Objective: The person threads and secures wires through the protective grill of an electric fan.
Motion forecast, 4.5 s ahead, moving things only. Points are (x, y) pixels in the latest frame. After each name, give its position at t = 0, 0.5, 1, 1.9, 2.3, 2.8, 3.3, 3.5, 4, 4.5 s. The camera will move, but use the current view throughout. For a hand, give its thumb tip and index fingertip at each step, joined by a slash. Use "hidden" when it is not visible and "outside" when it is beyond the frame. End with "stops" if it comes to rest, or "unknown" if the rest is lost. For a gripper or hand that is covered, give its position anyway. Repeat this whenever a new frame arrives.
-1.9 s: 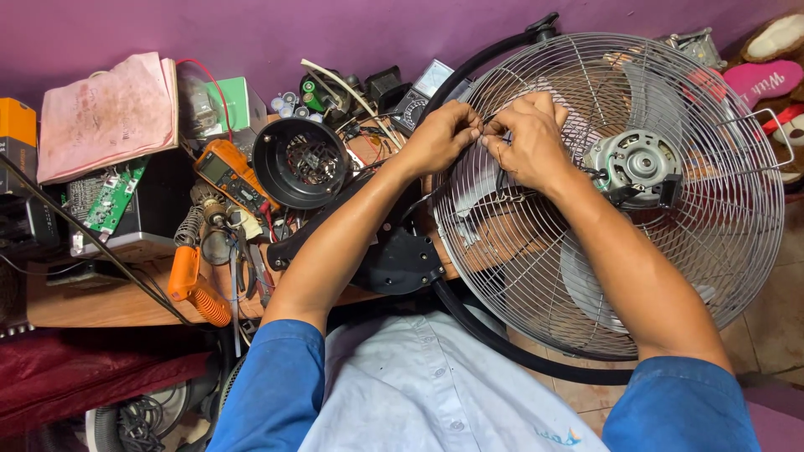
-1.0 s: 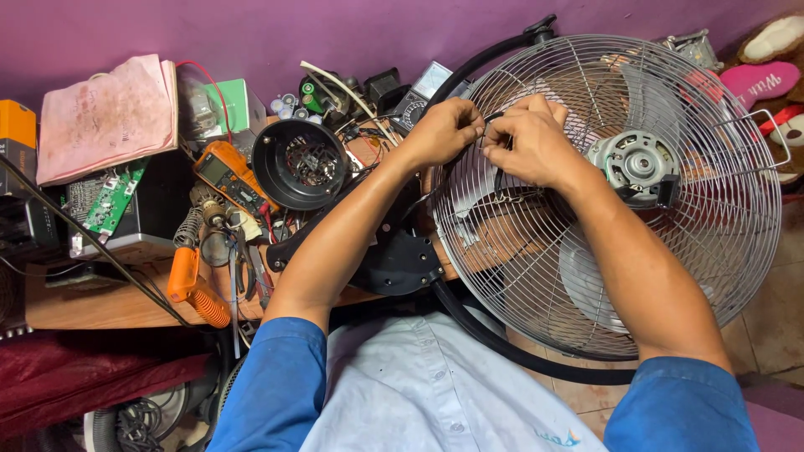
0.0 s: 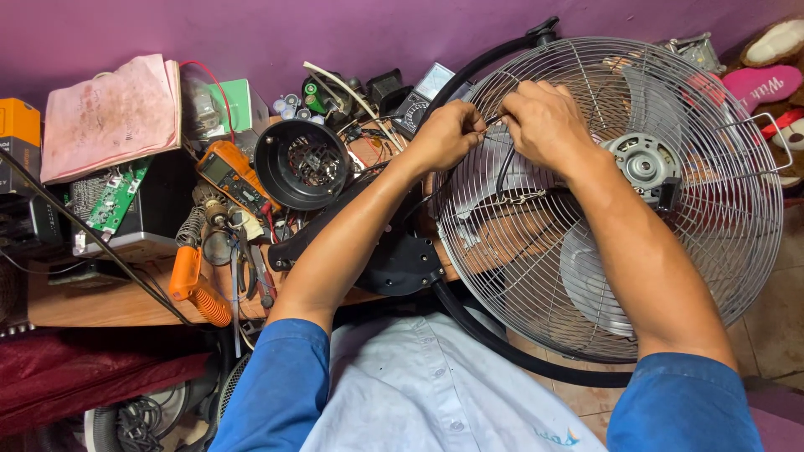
black fan cable: (511, 151) (512, 149) (518, 142) stops
thin metal tie wire: (492, 124) (490, 124) (501, 122) (506, 107) (521, 129) (519, 130) (514, 115) (524, 142) (507, 162) (505, 159)
left hand: (473, 139)/(475, 138) (473, 131)/(468, 131) (479, 141)/(491, 123) (491, 118)/(490, 121) (514, 159)/(490, 130) (510, 161)/(494, 119) (510, 165)/(494, 122) (510, 159)/(495, 118) (498, 158)/(497, 114) (475, 146)/(481, 130)
right hand: (511, 116)/(512, 116) (513, 127)/(517, 126) (521, 129)/(516, 129) (518, 97)/(522, 97) (541, 136)/(537, 131) (536, 132)/(535, 127) (529, 111)/(531, 109) (547, 152)/(536, 147) (538, 173)/(523, 167) (536, 177)/(528, 169)

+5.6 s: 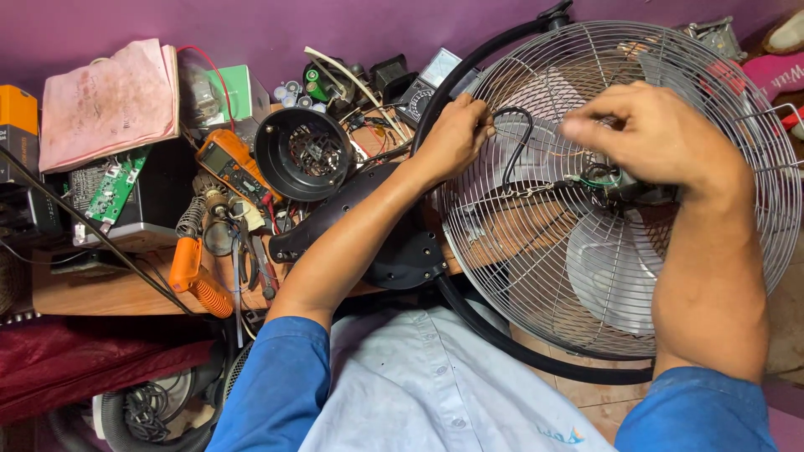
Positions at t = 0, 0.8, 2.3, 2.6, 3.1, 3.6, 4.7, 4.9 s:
black fan cable: (529, 122) (517, 140) (514, 153) (511, 144) (525, 125) stops
thin metal tie wire: (495, 124) (498, 109) (493, 123) (501, 136) (512, 146) (510, 152) (518, 147) (516, 148)
left hand: (483, 128)/(483, 131) (483, 129)/(490, 97) (490, 123)/(498, 112) (495, 140)/(493, 134) (510, 142)/(505, 141) (503, 148)/(495, 145) (502, 140)/(493, 139) (501, 140)/(495, 138)
right hand: (573, 133)/(578, 120) (511, 109)/(508, 107) (504, 130)/(498, 129) (515, 142)/(514, 142) (518, 149)/(520, 150) (516, 158)/(525, 159) (530, 154)/(525, 149) (529, 155)/(524, 151)

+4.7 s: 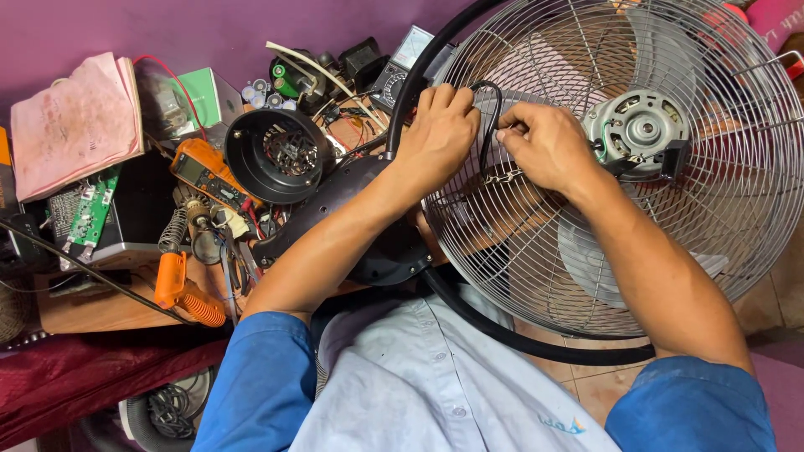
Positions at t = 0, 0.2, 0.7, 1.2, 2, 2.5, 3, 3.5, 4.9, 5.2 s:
thin metal tie wire: (494, 129) (492, 130) (490, 129) (484, 135) (487, 133) (485, 143) (472, 116) (475, 124) (505, 103) (489, 138)
left hand: (475, 125)/(466, 124) (473, 125)/(467, 123) (470, 122)/(467, 124) (463, 116)/(462, 118) (466, 129)/(459, 134) (472, 139)/(460, 139) (459, 111)/(456, 117) (472, 127)/(464, 127) (468, 126)/(466, 124) (478, 128)/(464, 127)
right hand: (509, 135)/(504, 129) (507, 136)/(503, 131) (509, 137)/(502, 132) (504, 142)/(488, 139) (510, 141)/(505, 132) (502, 148)/(500, 140) (490, 124)/(491, 117) (487, 126)/(497, 134) (518, 109)/(519, 106) (505, 147)/(499, 133)

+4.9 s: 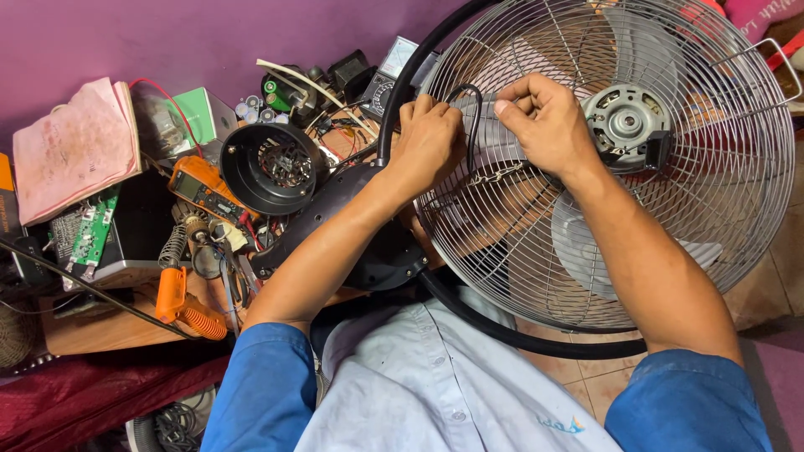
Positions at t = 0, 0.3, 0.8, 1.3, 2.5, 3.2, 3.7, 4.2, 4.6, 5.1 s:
black fan cable: (479, 102) (476, 101) (479, 102) (487, 106) (471, 123) (482, 97) (473, 102) (468, 91) (469, 97) (474, 102)
thin metal tie wire: (489, 103) (477, 138) (480, 139) (508, 109) (461, 92) (464, 115) (454, 107) (452, 110) (459, 99) (467, 86)
left hand: (455, 128)/(453, 126) (465, 129)/(451, 129) (462, 137)/(477, 88) (474, 166)/(475, 87) (465, 110)/(459, 101) (442, 99)/(435, 111) (438, 103)/(437, 110) (437, 103)/(435, 99) (468, 94)/(463, 98) (451, 97)/(463, 90)
right hand: (501, 108)/(502, 106) (492, 147)/(486, 133) (491, 138)/(503, 140) (542, 95)/(542, 97) (462, 63)/(471, 68) (496, 126)/(489, 120) (469, 108)/(461, 87) (466, 119)/(468, 121) (451, 123)/(458, 124) (482, 88)/(474, 80)

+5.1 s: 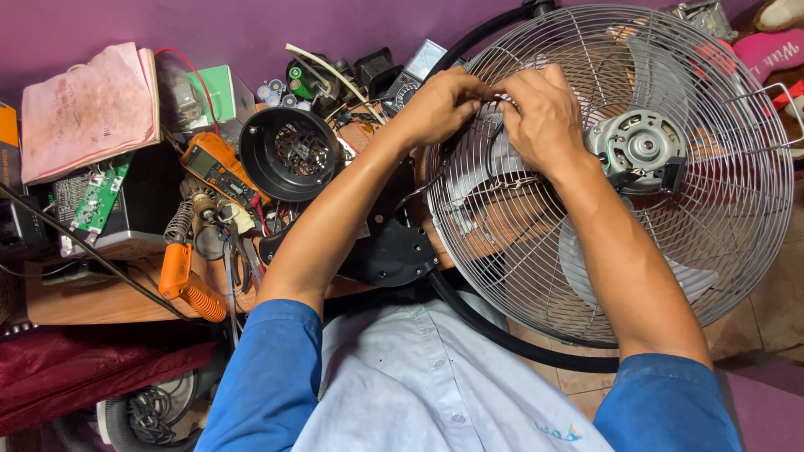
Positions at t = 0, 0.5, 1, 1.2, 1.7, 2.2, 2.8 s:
black fan cable: (496, 113) (492, 103) (502, 108) (492, 102) (495, 101) (479, 114) (473, 113)
thin metal tie wire: (492, 97) (486, 112) (482, 125) (482, 116) (479, 121) (462, 120) (459, 120)
left hand: (475, 105)/(486, 101) (472, 129)/(472, 128) (474, 107)/(478, 106) (450, 149)/(465, 121) (469, 116)/(469, 121) (445, 101)/(455, 78) (451, 129)/(448, 115)
right hand: (507, 100)/(500, 91) (494, 115)/(506, 119) (489, 145)/(489, 144) (506, 127)/(494, 115) (493, 129)/(496, 133) (491, 135)/(474, 123) (478, 130)/(504, 150)

